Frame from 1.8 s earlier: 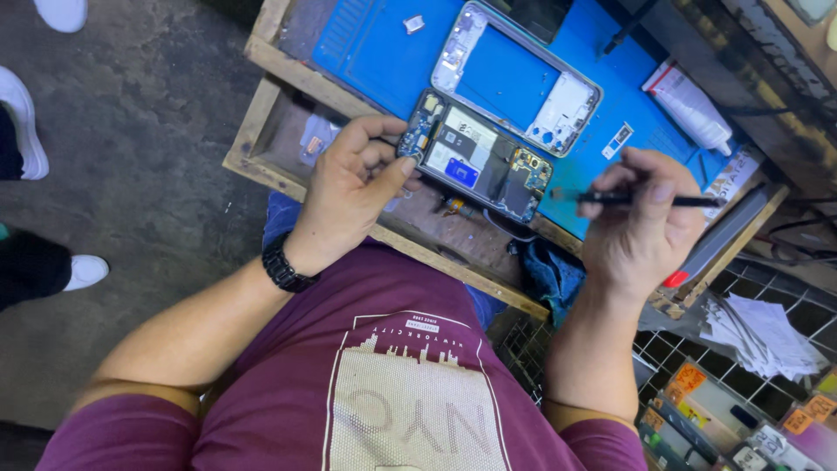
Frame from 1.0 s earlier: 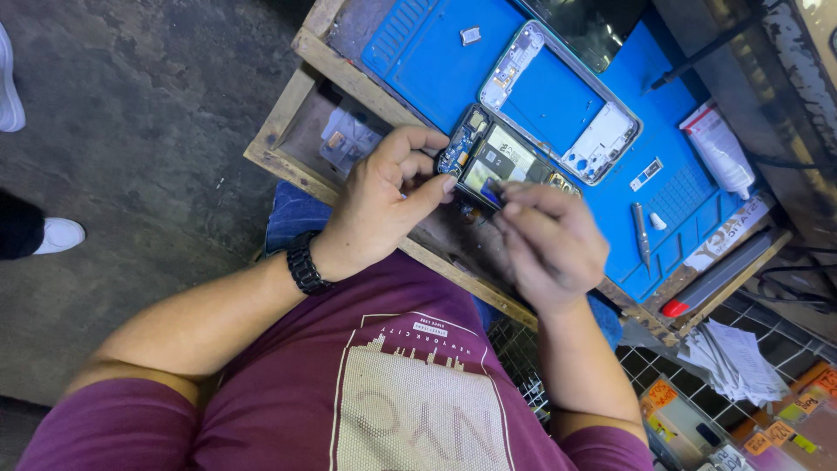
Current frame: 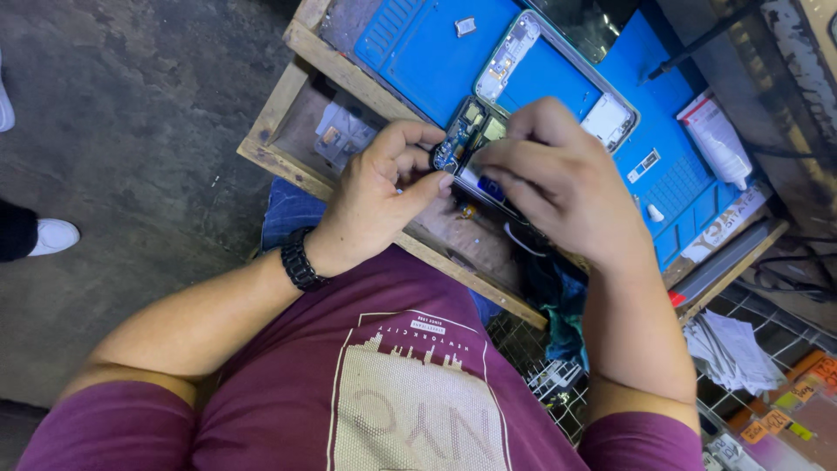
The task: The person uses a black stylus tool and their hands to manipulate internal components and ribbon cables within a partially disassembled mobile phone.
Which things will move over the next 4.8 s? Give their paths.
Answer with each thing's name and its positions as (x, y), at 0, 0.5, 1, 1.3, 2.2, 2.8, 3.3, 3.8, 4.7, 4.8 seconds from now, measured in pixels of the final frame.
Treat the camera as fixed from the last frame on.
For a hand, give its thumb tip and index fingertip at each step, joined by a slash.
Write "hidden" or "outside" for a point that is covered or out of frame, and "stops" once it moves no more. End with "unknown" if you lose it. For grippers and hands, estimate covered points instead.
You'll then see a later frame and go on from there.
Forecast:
opened phone with exposed battery and circuit boards: (489, 170) (499, 191) (504, 189) (498, 191) (503, 171) (489, 180) (495, 184) (488, 180) (485, 185) (489, 189)
black curved tweezers: hidden hidden (454, 138) (472, 145) (496, 161) (511, 171) (479, 139) hidden hidden hidden
right hand: (506, 176)/(490, 157) (470, 169)/(456, 149) (459, 163)/(456, 150) (473, 166)/(474, 148) (568, 207)/(572, 195) (503, 181)/(490, 158) (471, 158)/(456, 136) (483, 141)/(470, 124) (474, 150)/(460, 135) (469, 159)/(454, 134)

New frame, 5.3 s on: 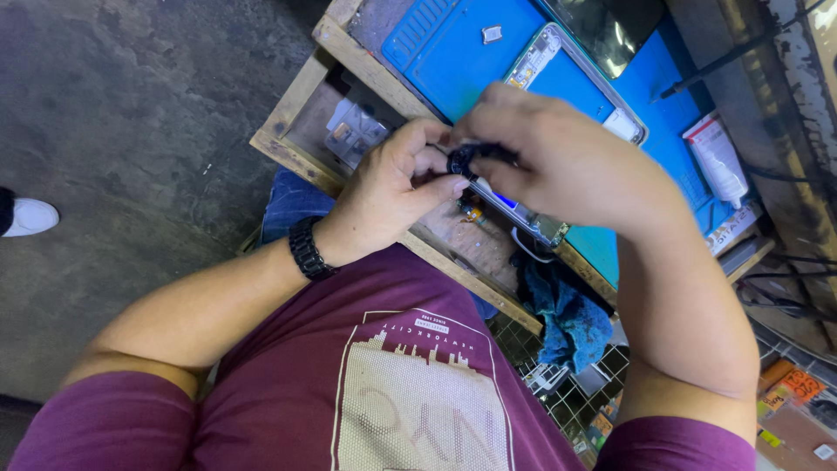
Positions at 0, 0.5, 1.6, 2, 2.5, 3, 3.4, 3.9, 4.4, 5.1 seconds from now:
opened phone with exposed battery and circuit boards: (507, 201) (511, 181) (507, 175) (507, 170) (511, 166) (515, 166) (515, 166) (516, 168) (521, 174) (511, 180)
black curved tweezers: hidden (517, 72) (509, 71) (500, 64) (495, 52) (547, 53) (590, 90) (607, 186) (615, 257) (569, 267)
left hand: (461, 182)/(459, 146) (459, 179)/(457, 141) (459, 173)/(454, 136) (460, 165)/(451, 142) (459, 159)/(454, 144) (463, 164)/(454, 142) (466, 165)/(451, 145) (466, 170)/(451, 148) (470, 170)/(451, 144) (454, 165)/(446, 127)
right hand: (480, 169)/(463, 139) (509, 60)/(525, 51) (494, 57)/(511, 64) (490, 41)/(502, 42) (485, 27)/(494, 27) (563, 15)/(578, 12) (604, 69)/(624, 72) (627, 176)/(635, 183) (629, 251)/(627, 249) (548, 250)/(570, 231)

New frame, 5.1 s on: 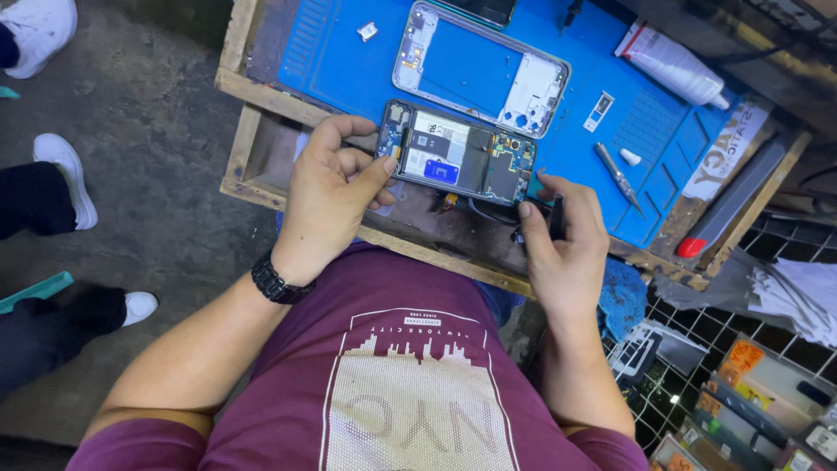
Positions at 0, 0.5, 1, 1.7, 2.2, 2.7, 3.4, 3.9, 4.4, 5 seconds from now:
opened phone with exposed battery and circuit boards: (456, 153) (447, 154) (445, 156) (444, 160) (419, 219) (409, 264) (416, 278) (415, 280) (420, 281) (425, 280)
black curved tweezers: (556, 217) (520, 155) (503, 158) (558, 118) (571, 169) (510, 252) (543, 221) (532, 212) (532, 189) (526, 170)
small orange ribbon cable: (504, 147) (491, 139) (500, 127) (513, 111) (471, 85) stops
left hand: (391, 162)/(377, 130) (390, 164)/(381, 132) (389, 166)/(381, 135) (381, 173)/(375, 129) (372, 181)/(396, 147) (412, 233)/(433, 194) (423, 255)/(431, 203) (426, 256)/(436, 204) (426, 260)/(443, 204) (426, 256)/(446, 213)
right hand: (529, 207)/(545, 181) (500, 165)/(505, 153) (492, 165)/(501, 160) (528, 125)/(544, 123) (521, 166)/(527, 137) (469, 240)/(475, 203) (526, 227)/(542, 214) (511, 221)/(534, 205) (516, 209)/(531, 192) (513, 188)/(527, 164)

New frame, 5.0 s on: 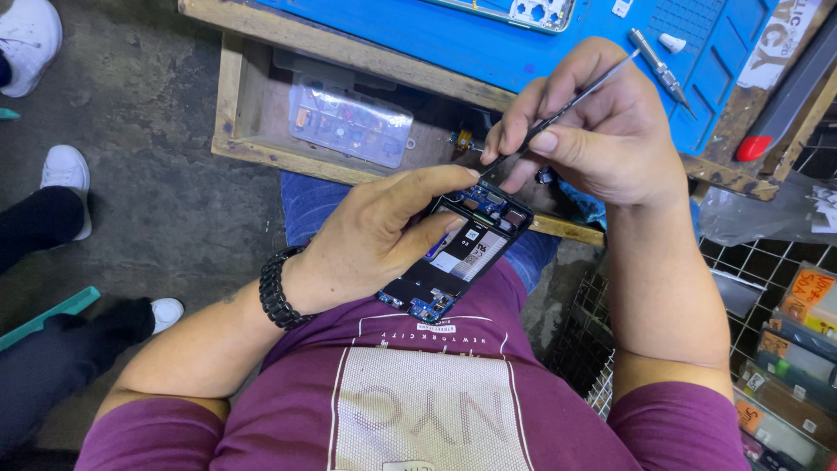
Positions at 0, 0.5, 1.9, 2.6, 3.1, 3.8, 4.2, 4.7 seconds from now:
opened phone with exposed battery and circuit boards: (456, 251) (453, 254) (444, 257) (441, 258) (438, 239) (440, 253) (437, 255) (433, 259)
black curved tweezers: (558, 115) (549, 122) (554, 253) (589, 220) (566, 223) (534, 204) (532, 221) (521, 232)
left hand: (456, 225)/(471, 176) (455, 226)/(465, 177) (445, 232)/(445, 179) (441, 231)/(445, 179) (436, 206)/(432, 161) (433, 216)/(427, 183) (427, 228)/(415, 199) (421, 234)/(401, 206)
right hand: (545, 139)/(558, 108) (534, 142)/(554, 114) (520, 244)/(558, 236) (547, 219)/(589, 201) (534, 226)/(534, 215) (482, 215)/(480, 180) (479, 222)/(480, 189) (472, 230)/(473, 195)

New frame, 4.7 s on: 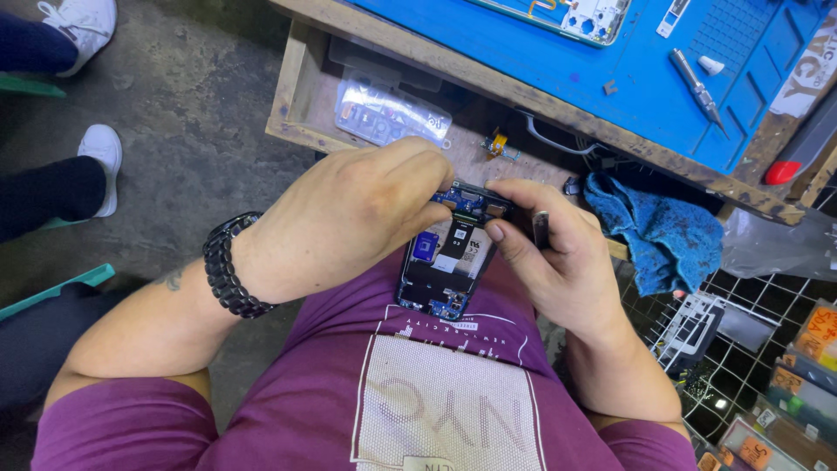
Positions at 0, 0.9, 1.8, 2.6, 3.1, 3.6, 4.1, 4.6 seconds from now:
black curved tweezers: (540, 229) (575, 218) (523, 220) (533, 228) (538, 231) (530, 222) (690, 222) (625, 163)
left hand: (443, 221)/(428, 191) (461, 215)/(470, 158) (465, 240)/(473, 166) (467, 245)/(475, 169) (467, 245)/(475, 167) (463, 244)/(473, 165) (464, 231)/(483, 169) (468, 230)/(488, 172)
right hand: (491, 225)/(495, 190) (517, 202)/(528, 174) (481, 220)/(489, 200) (482, 221)/(483, 207) (482, 221)/(489, 203) (482, 218)/(488, 204) (641, 186)/(596, 173) (600, 158)/(601, 144)

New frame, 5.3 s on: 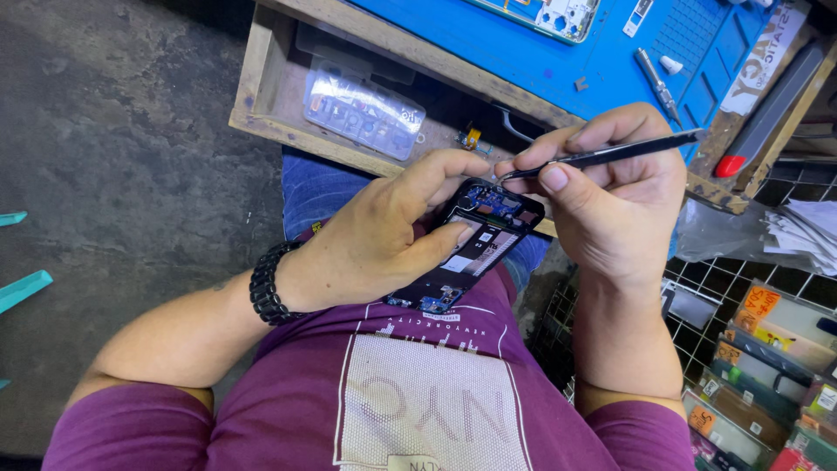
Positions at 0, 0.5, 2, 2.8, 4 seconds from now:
black curved tweezers: (602, 154) (581, 133) (563, 125) (547, 126) (600, 172)
left hand: (469, 232)/(487, 169) (466, 231)/(475, 175) (468, 233)/(482, 167) (467, 222)/(472, 185) (466, 212)/(464, 158)
right hand: (555, 171)/(580, 148) (532, 159)/(552, 138) (533, 146)/(542, 124) (521, 143)/(530, 121) (563, 172)/(578, 156)

